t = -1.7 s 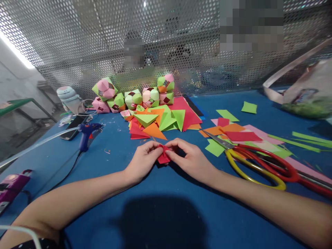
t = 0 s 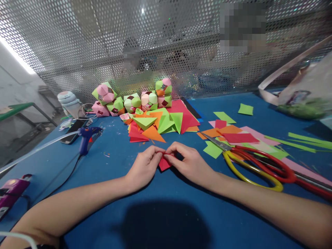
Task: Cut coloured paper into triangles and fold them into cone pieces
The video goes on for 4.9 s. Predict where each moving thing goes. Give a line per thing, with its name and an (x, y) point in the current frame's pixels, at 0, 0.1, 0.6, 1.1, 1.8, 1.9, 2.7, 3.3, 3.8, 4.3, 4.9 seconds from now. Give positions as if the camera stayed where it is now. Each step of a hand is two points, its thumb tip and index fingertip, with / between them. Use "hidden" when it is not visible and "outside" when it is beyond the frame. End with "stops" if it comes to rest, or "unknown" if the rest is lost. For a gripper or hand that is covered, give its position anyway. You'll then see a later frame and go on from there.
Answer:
left hand: (161, 153)/(167, 154) (160, 153)/(167, 152) (162, 153)/(166, 156) (164, 154)/(163, 156) (166, 155)/(165, 157) (166, 155)/(164, 157) (163, 157)/(160, 155) (162, 154)/(168, 154) (161, 157)/(165, 155) (160, 159)/(162, 155) (160, 159)/(162, 157)
right hand: (166, 154)/(167, 157) (167, 154)/(167, 158) (167, 155)/(167, 158) (166, 154)/(167, 154) (166, 152)/(168, 158) (166, 152)/(167, 158) (167, 155)/(170, 161) (166, 155)/(170, 162) (166, 156)/(166, 162) (166, 156)/(170, 165) (164, 156)/(168, 165)

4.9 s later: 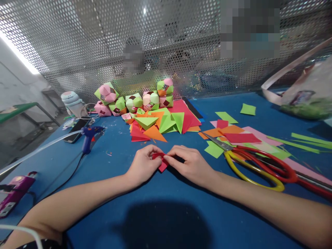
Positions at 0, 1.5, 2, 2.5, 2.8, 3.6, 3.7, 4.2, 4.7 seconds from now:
small folded red paper: (161, 162) (153, 160) (140, 149) stops
light green paper square: (146, 122) (146, 122) (146, 122) (162, 115) (157, 115) (178, 160) (180, 163) (181, 166) (180, 168)
left hand: (161, 158)/(163, 156) (150, 156)/(159, 157) (143, 133)/(149, 132) (159, 120)/(157, 125) (145, 120)/(151, 116) (169, 157)/(168, 159) (168, 160)/(169, 165) (165, 160)/(168, 165) (168, 159)/(171, 163)
right hand: (166, 155)/(169, 164) (168, 148)/(170, 160) (167, 147)/(170, 159) (167, 147)/(171, 160) (170, 145)/(170, 155) (177, 154)/(181, 159) (179, 157)/(184, 161) (183, 159)/(180, 155) (192, 173)/(185, 175)

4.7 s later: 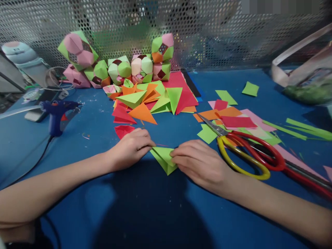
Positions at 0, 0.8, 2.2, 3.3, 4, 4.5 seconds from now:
light green paper square: (166, 158) (167, 158) (173, 155) (169, 155) (172, 158) (168, 156)
left hand: (153, 146)/(156, 150) (150, 145)/(155, 151) (166, 179)/(178, 168) (181, 210)/(172, 177) (178, 205)/(168, 178) (178, 199)/(170, 180)
right hand: (179, 162)/(171, 165) (177, 171)/(170, 170) (184, 187)/(171, 178) (180, 180)/(166, 169) (186, 175)/(198, 157) (168, 153)/(175, 135)

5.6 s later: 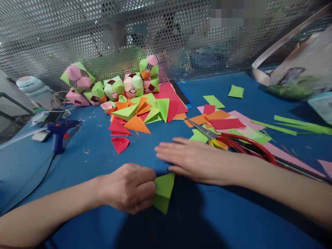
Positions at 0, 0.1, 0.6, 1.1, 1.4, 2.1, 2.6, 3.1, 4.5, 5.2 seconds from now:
light green paper square: (163, 192) (163, 187) (154, 179) (152, 152) (162, 167) (157, 162) (157, 164) (157, 164) (159, 160) (160, 162)
left hand: (151, 189)/(145, 195) (149, 185)/(147, 193) (140, 165)/(145, 166) (143, 156)/(144, 145) (153, 156)/(149, 154) (141, 155)/(149, 153) (144, 157)/(154, 154) (143, 156)/(147, 153) (147, 153)/(147, 157) (158, 162)/(155, 155)
right hand: (175, 156)/(170, 152) (188, 140)/(193, 141) (176, 157)/(170, 149) (168, 140)/(161, 140) (165, 150)/(158, 140) (169, 155)/(154, 146) (168, 156)/(153, 150) (176, 154)/(164, 150) (166, 152)/(159, 148) (164, 151)/(159, 142)

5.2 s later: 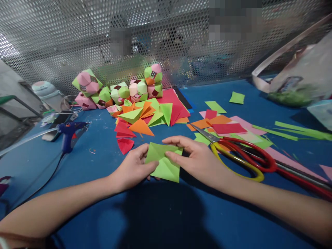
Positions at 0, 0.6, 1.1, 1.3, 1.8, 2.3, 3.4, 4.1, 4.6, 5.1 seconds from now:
light green paper square: (164, 163) (159, 157) (158, 160) (158, 160) (164, 165) (165, 168) (160, 169) (163, 171) (162, 174) (161, 176)
left hand: (162, 162)/(160, 156) (160, 155)/(158, 151) (155, 155)/(156, 149) (154, 155)/(154, 152) (158, 156)/(160, 153) (161, 159)/(165, 163) (162, 160)/(158, 165) (156, 163)/(163, 165) (164, 164)/(162, 165) (163, 164)/(163, 167)
right hand: (168, 152)/(163, 144) (168, 148)/(166, 138) (167, 151)/(164, 140) (167, 151)/(165, 139) (167, 151)/(167, 143) (166, 153)/(166, 154) (166, 160)/(167, 163) (170, 159)/(161, 164) (168, 161)/(160, 165) (167, 167)/(160, 170)

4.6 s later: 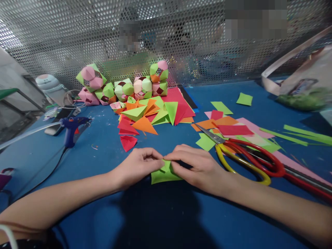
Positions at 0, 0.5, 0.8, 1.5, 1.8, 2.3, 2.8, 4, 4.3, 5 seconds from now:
left hand: (168, 163)/(166, 164) (167, 163)/(166, 165) (165, 163)/(167, 161) (165, 163)/(163, 169) (167, 167)/(161, 173) (158, 164)/(165, 165) (165, 163)/(164, 163) (166, 165)/(164, 170) (161, 167)/(166, 168) (164, 163)/(165, 162)
right hand: (173, 160)/(163, 163) (171, 166)/(163, 168) (170, 157)/(171, 164) (169, 162)/(165, 166) (168, 162)/(169, 167) (173, 165)/(162, 164) (172, 166)/(162, 164) (168, 160)/(167, 165) (172, 165)/(163, 167) (175, 166)/(160, 164)

